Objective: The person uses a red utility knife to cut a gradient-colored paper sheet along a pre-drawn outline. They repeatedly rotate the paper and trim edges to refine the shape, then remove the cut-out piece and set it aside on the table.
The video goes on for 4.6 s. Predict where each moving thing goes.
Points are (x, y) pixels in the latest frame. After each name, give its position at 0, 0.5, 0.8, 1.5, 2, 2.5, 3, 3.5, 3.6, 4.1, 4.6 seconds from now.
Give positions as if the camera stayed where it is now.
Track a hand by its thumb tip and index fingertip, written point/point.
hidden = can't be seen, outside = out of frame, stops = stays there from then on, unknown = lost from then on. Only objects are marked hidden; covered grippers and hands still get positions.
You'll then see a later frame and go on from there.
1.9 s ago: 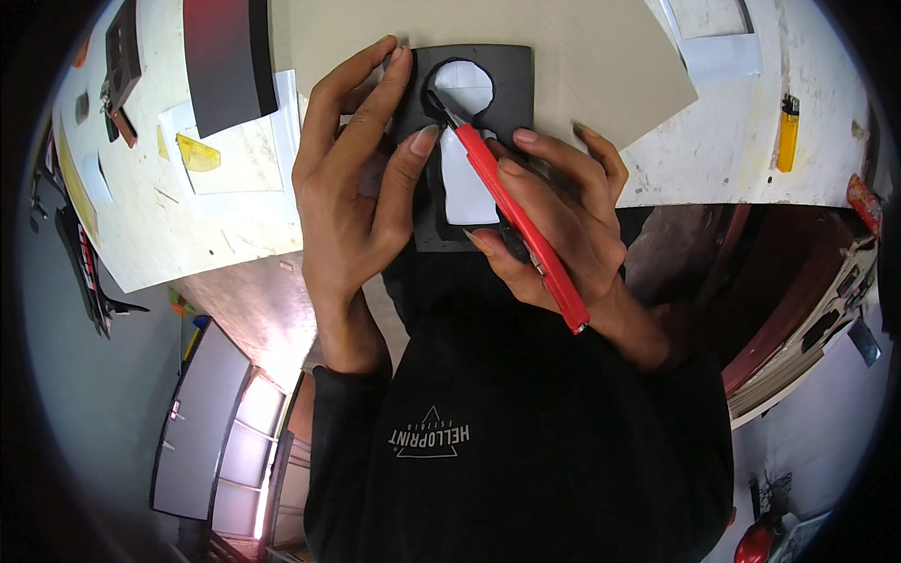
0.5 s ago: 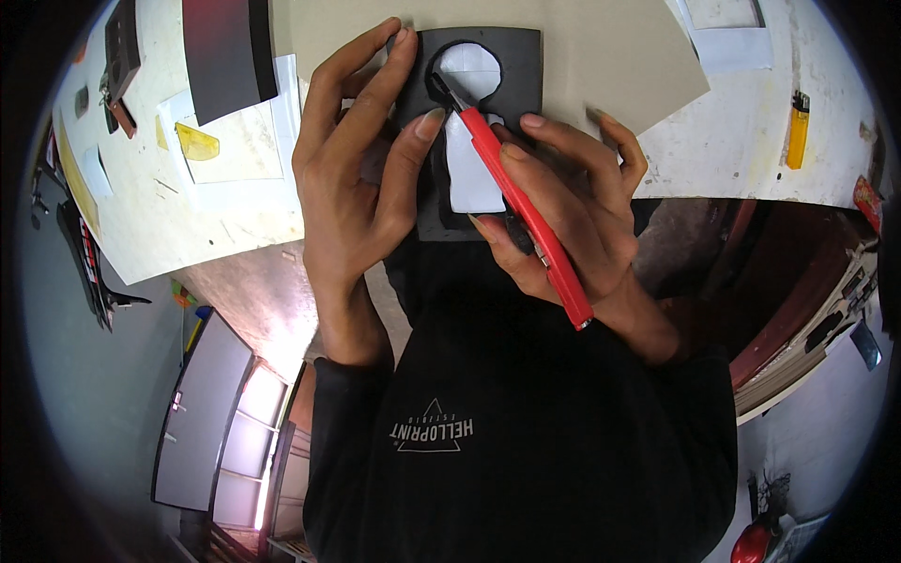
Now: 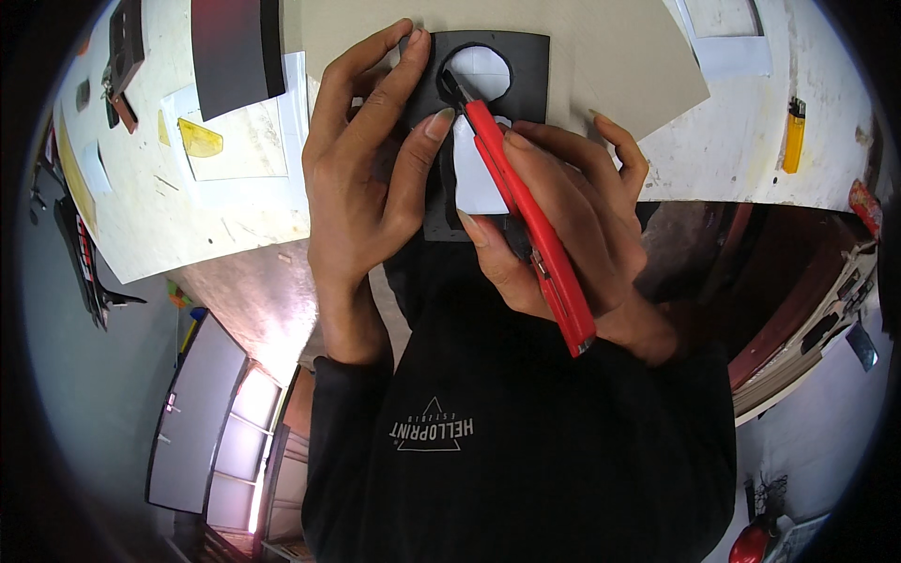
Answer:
red utility knife: (518, 200) (530, 199) (603, 193) outside outside (626, 530) (597, 454) (630, 396) (633, 377) (626, 363) (620, 359)
black foam insert with red gradient paper face: (479, 135) (481, 136) (479, 134) (354, 255) (345, 324) (395, 294) (385, 350) (469, 310) (466, 346) (475, 326) (466, 320)
left hand: (440, 114)/(433, 45) (438, 112)/(431, 44) (450, 114)/(428, 44) (257, 216)/(385, 97) (247, 284)/(340, 197) (367, 280)/(350, 133) (390, 363)/(411, 224) (318, 303)/(357, 159) (331, 426)/(279, 253) (458, 396)/(363, 262) (456, 375)/(387, 279)
right hand: (468, 222)/(505, 140) (492, 229)/(522, 151) (558, 237)/(616, 147) outside outside (575, 524)/(564, 481) (491, 434)/(509, 402) (516, 399)/(536, 323) (521, 379)/(541, 308) (525, 363)/(537, 302) (518, 357)/(535, 301)

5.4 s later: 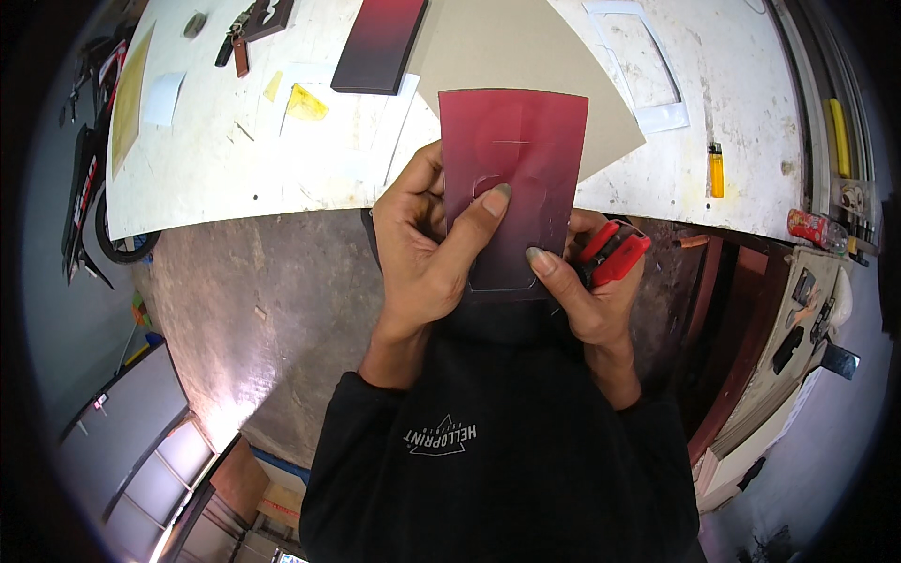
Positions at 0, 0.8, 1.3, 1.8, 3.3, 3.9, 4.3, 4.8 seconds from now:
red utility knife: (608, 256) (610, 245) (670, 232) (667, 202) (634, 165) (643, 136) (629, 135) (627, 137)
black foam insert with red gradient paper face: (510, 194) (520, 176) (500, 119) (495, 128) (541, 146) stops
left hand: (496, 188)/(484, 142) (504, 193)/(497, 139) (497, 163)/(516, 123) (513, 177)/(470, 115) (520, 152)/(532, 135) (521, 165)/(533, 135) stops
right hand: (536, 255)/(545, 223) (540, 241)/(546, 203) (706, 208)/(667, 187) (674, 231)/(686, 188) (652, 205)/(650, 166) (685, 182)/(667, 145) (639, 176)/(647, 145) (639, 178)/(644, 149)

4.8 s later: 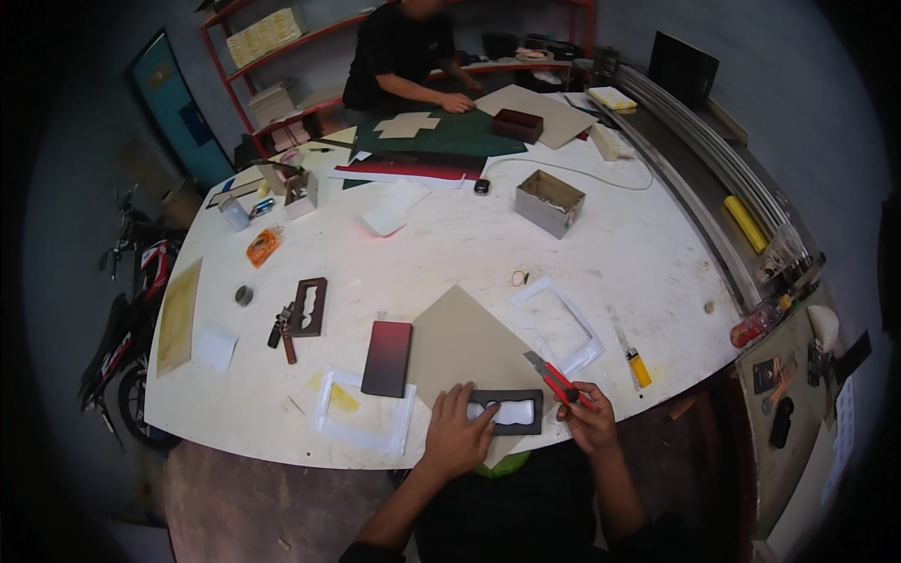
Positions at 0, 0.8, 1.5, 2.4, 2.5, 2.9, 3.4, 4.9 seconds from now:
left hand: (491, 425)/(495, 404) (493, 426)/(494, 405) (481, 496)/(516, 483) outside outside outside outside outside

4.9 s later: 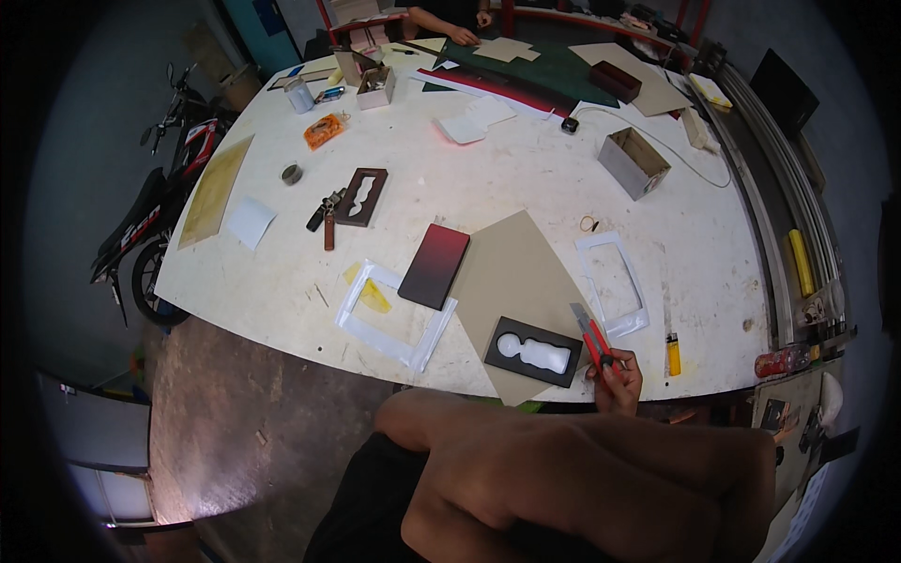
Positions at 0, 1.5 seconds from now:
red utility knife: (597, 345) (611, 289)
left hand: outside (475, 354)/(459, 354)
right hand: (605, 369)/(610, 351) (615, 299)/(626, 283)

